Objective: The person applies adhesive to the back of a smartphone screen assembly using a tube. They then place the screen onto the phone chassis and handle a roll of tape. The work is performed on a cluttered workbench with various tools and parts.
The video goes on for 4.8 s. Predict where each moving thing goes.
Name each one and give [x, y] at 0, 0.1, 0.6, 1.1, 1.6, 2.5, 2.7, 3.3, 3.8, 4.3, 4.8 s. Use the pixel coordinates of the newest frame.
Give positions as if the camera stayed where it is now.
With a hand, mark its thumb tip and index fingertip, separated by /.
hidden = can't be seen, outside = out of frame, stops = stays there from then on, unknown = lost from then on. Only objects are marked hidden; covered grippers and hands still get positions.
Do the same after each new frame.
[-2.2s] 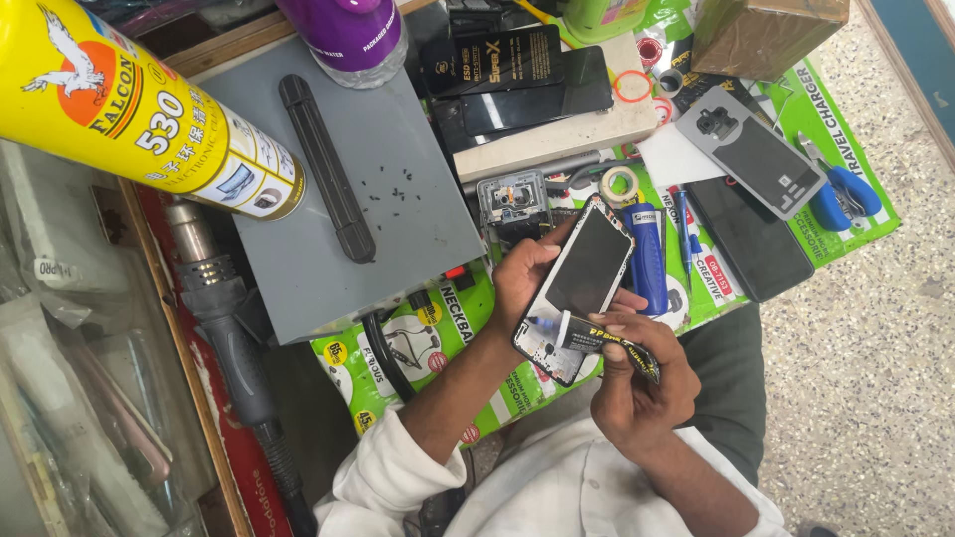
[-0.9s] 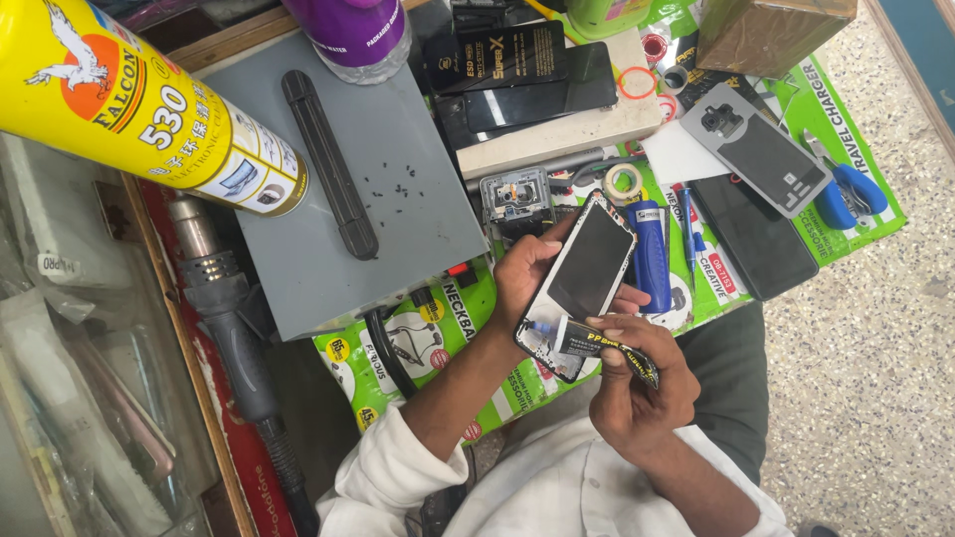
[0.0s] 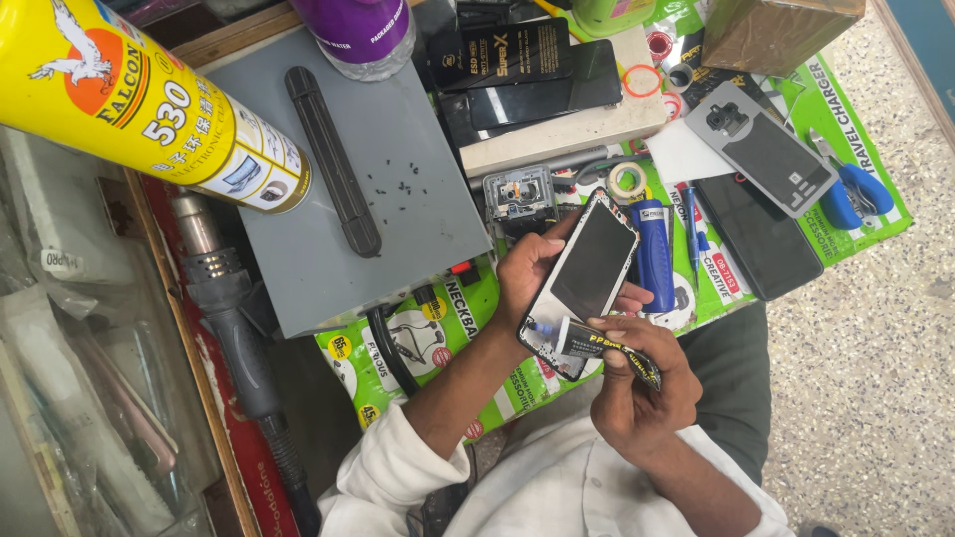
open smartphone chassis: [579, 283] [579, 282] [578, 282] [577, 280] [593, 276] [614, 272] stops
black adhesive tube: [601, 345] [601, 345] [599, 347] [598, 352] [627, 323] [614, 283] stops
left hand: [554, 243]/[610, 208] [553, 245]/[608, 208] [551, 243]/[606, 205] [550, 240]/[604, 204] [564, 234]/[613, 212] [518, 203]/[592, 203] [520, 203]/[596, 206] [521, 201]/[603, 207] [525, 200]/[607, 207] stops
right hand: [613, 340]/[624, 330] [614, 337]/[625, 327] [607, 343]/[619, 333] [609, 350]/[620, 338] [652, 343]/[661, 323] [629, 281]/[639, 272] [626, 284]/[637, 276] [620, 282]/[630, 272] stops

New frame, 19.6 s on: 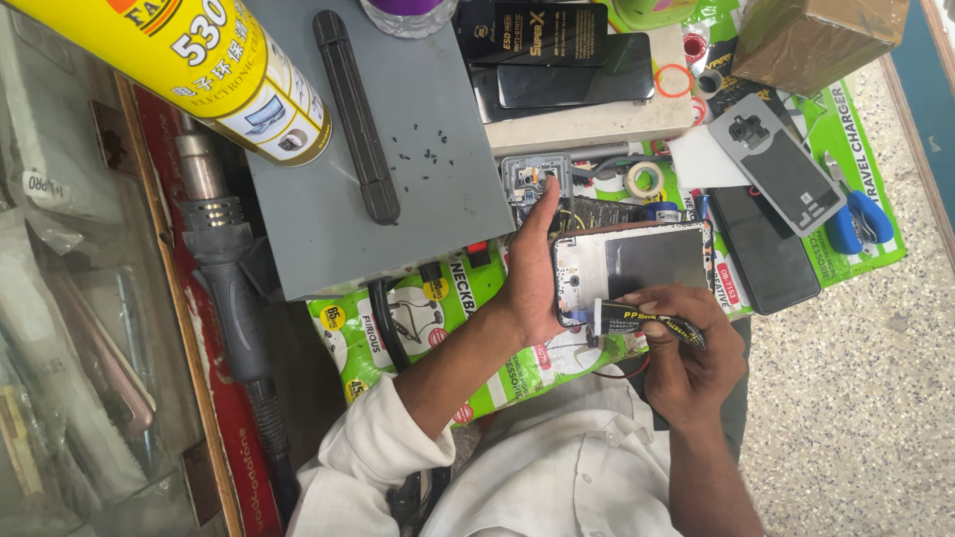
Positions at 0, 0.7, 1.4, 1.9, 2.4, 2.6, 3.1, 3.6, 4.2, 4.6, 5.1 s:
open smartphone chassis: [634, 273] [633, 274] [634, 265] [644, 252] [639, 285] [649, 279] [642, 267] [598, 298] [615, 303] stops
black adhesive tube: [637, 321] [637, 320] [819, 280] [785, 229] [773, 232] [782, 236] [779, 269] [788, 307] [648, 288] [645, 282] [638, 281]
left hand: [546, 176]/[645, 203] [550, 177]/[640, 192] [540, 178]/[652, 200] [537, 185]/[658, 201] [536, 182]/[662, 240] [537, 187]/[655, 212] [553, 245]/[608, 162] [502, 195]/[636, 179] [530, 222]/[644, 204] stops
right hand: [647, 313]/[655, 305] [647, 313]/[655, 306] [838, 287]/[837, 263] [812, 252]/[796, 215] [790, 241]/[768, 218] [799, 242]/[762, 233] [805, 283]/[760, 270] [829, 330]/[798, 307] [661, 291]/[665, 268] [654, 279]/[666, 265] [647, 279]/[663, 265]

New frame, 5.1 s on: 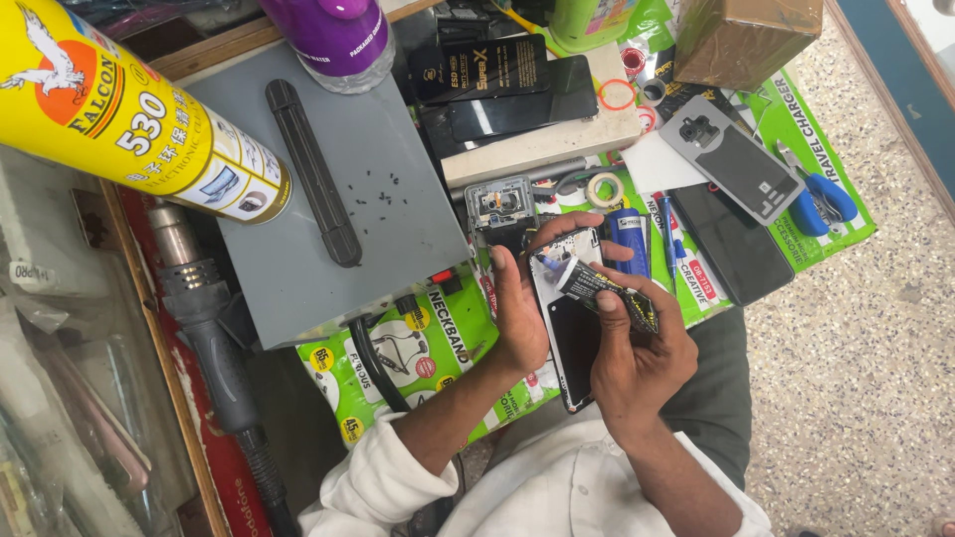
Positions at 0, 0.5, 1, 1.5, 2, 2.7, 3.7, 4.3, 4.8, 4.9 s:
open smartphone chassis: [575, 319] [574, 320] [573, 321] [575, 324] [572, 335] stops
black adhesive tube: [600, 292] [601, 291] [600, 292] [605, 293] [617, 285] [619, 282] stops
left hand: [485, 250]/[596, 222] [490, 249]/[597, 222] [491, 247]/[599, 224] [494, 244]/[605, 228] [499, 225]/[618, 248] [503, 225]/[621, 244] [510, 224]/[621, 254] [510, 224]/[626, 250] stops
right hand: [607, 290]/[621, 275] [610, 289]/[621, 276] [609, 291]/[622, 276] [612, 290]/[623, 275] [628, 284]/[637, 270] [628, 281]/[640, 267] [631, 281]/[641, 270] [630, 285]/[638, 275] [636, 281]/[643, 270] [635, 281]/[643, 268]

